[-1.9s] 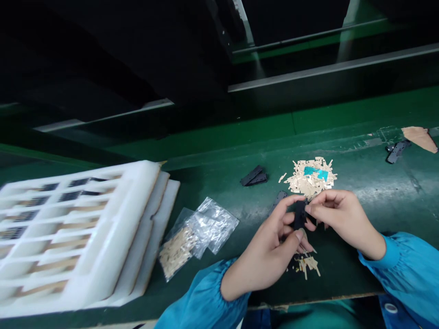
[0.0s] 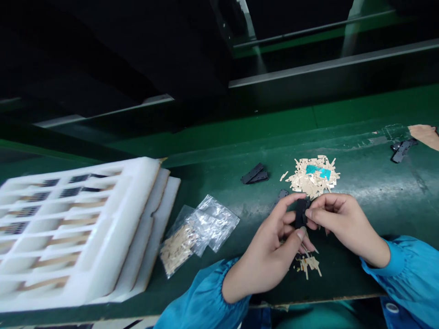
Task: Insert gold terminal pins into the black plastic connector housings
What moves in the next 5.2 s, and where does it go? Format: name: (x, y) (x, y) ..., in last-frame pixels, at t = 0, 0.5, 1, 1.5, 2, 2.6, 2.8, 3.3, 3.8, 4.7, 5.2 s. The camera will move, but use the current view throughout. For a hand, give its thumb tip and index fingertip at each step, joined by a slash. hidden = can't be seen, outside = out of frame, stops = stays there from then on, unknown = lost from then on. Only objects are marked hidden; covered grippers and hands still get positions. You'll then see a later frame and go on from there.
black plastic connector housing: (301, 212) (303, 212) (301, 210) (300, 210) (303, 217) (303, 214) (304, 213) (305, 213) (302, 218) (306, 217) (304, 225)
left hand: (304, 229)/(306, 197) (306, 230)/(305, 198) (306, 228)/(303, 197) (306, 227)/(303, 196) (306, 232)/(307, 199) (303, 211)/(302, 223) (303, 211)/(302, 226) (300, 217)/(302, 226) (305, 213)/(303, 228) (302, 217)/(305, 224) (306, 216)/(299, 232)
right hand: (306, 214)/(312, 220) (306, 214)/(310, 219) (305, 217)/(308, 217) (304, 214)/(310, 219) (307, 206)/(309, 211) (306, 214)/(311, 220) (306, 215)/(312, 223) (310, 208)/(316, 214) (309, 208)/(315, 214) (309, 212)/(316, 215) (306, 222)/(313, 222)

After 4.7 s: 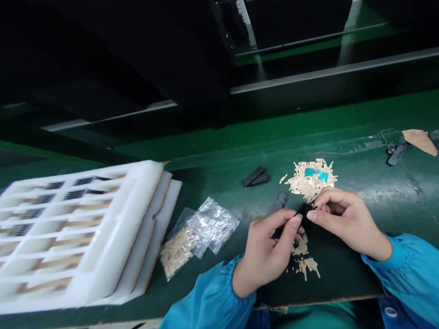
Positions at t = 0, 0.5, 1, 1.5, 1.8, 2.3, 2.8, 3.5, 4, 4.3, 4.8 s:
black plastic connector housing: (303, 216) (299, 222) (304, 224) (304, 225) (304, 225) (302, 230) (300, 220) (380, 164) (406, 137) stops
left hand: (301, 218)/(303, 225) (304, 217)/(298, 233) (308, 219)/(300, 236) (307, 220)/(301, 237) (309, 225)/(305, 244) (308, 224)/(304, 239) (302, 211)/(306, 225) (291, 207)/(293, 198) (279, 210)/(274, 208) (288, 219)/(285, 214) (291, 230)/(289, 231)
right hand: (307, 213)/(314, 216) (304, 223)/(312, 223) (307, 222)/(315, 213) (315, 209)/(322, 215) (312, 212)/(320, 217) (311, 224)/(312, 220) (311, 212)/(309, 214) (382, 183)/(395, 164) (309, 211)/(306, 208) (312, 236)/(307, 232) (323, 207)/(316, 196)

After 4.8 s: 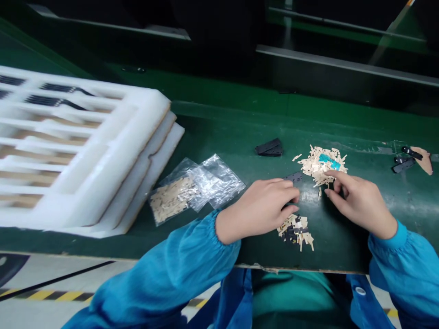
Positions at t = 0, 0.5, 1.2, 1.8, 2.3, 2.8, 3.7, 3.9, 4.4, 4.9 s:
gold terminal pin strip: hidden (305, 210) (311, 204) (315, 192) (322, 204) (314, 191) (317, 213) (317, 208) (320, 217) (320, 205)
left hand: (295, 206)/(292, 207) (294, 228)/(281, 221) (309, 197)/(304, 203) (307, 196)/(315, 194) (308, 199)/(306, 203) (309, 193)/(312, 197) (311, 207)/(315, 215) (313, 204)/(306, 208) (322, 210)/(305, 204) (323, 207)/(311, 209)
right hand: (328, 193)/(322, 183) (316, 212)/(318, 216) (313, 210)/(311, 216) (317, 196)/(310, 198) (322, 208)/(323, 219) (321, 196)/(320, 195) (321, 195)/(322, 204) (322, 216)/(320, 216) (322, 224)/(319, 218) (320, 206)/(321, 209)

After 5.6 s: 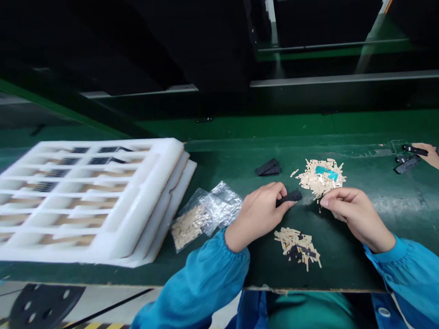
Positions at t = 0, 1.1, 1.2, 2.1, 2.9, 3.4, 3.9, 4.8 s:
black plastic connector housing: (289, 197) (308, 208) stops
gold terminal pin strip: (320, 205) (316, 198) (317, 198) (316, 198) (315, 198) (316, 198) hidden hidden
left hand: (289, 200)/(282, 200) (313, 218)/(310, 197) stops
right hand: (319, 202)/(320, 205) (315, 200)/(321, 209) (316, 200)/(321, 210) (314, 201)/(321, 210) (314, 202)/(318, 210) (316, 203)/(320, 206) (313, 209)/(320, 217) (312, 209)/(319, 217)

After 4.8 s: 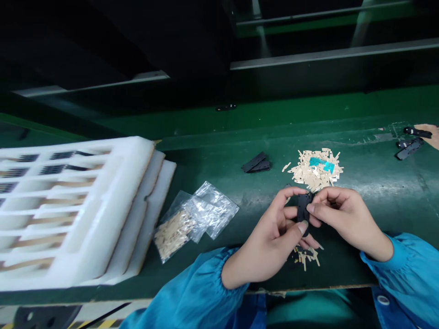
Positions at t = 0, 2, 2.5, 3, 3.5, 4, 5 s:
black plastic connector housing: (303, 208) (294, 198) (299, 203) (302, 205) (303, 205) (300, 212) (303, 218)
dark grey plastic connector housing: hidden (286, 192) (289, 196) (294, 197) (289, 195) (284, 192) (284, 192)
left hand: (310, 222)/(305, 196) (302, 212)/(297, 186) (306, 219)/(301, 191) (305, 218)/(304, 189) (308, 214)/(306, 201) (304, 209)/(299, 225) (309, 212)/(300, 227)

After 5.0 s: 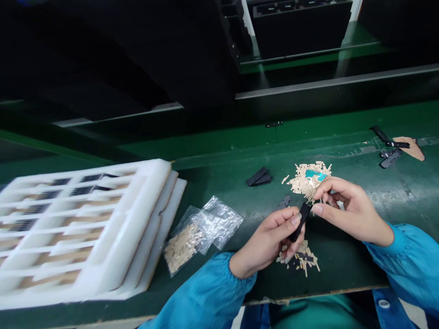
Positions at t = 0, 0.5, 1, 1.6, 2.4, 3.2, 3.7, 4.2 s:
black plastic connector housing: (300, 221) (301, 222) (303, 232) (398, 143) hidden hidden hidden hidden
black housing with metal contacts: (274, 123) (274, 123) (274, 123) (274, 123) (291, 119) (372, 158) stops
gold terminal pin strip: hidden hidden hidden hidden hidden (303, 241) (304, 226) (302, 227)
left hand: (305, 216)/(299, 231) (305, 218)/(299, 235) (308, 228)/(294, 251) (298, 217)/(303, 207) (291, 211)/(298, 214) (302, 252)/(291, 241) (305, 235)/(301, 227) (300, 223)/(296, 236)
right hand: (311, 206)/(315, 206) (311, 203)/(317, 210) (305, 220)/(318, 224) (381, 147)/(391, 137) (299, 119)/(301, 113) (309, 241)/(311, 241) (314, 226)/(318, 229) (305, 230)/(309, 233)

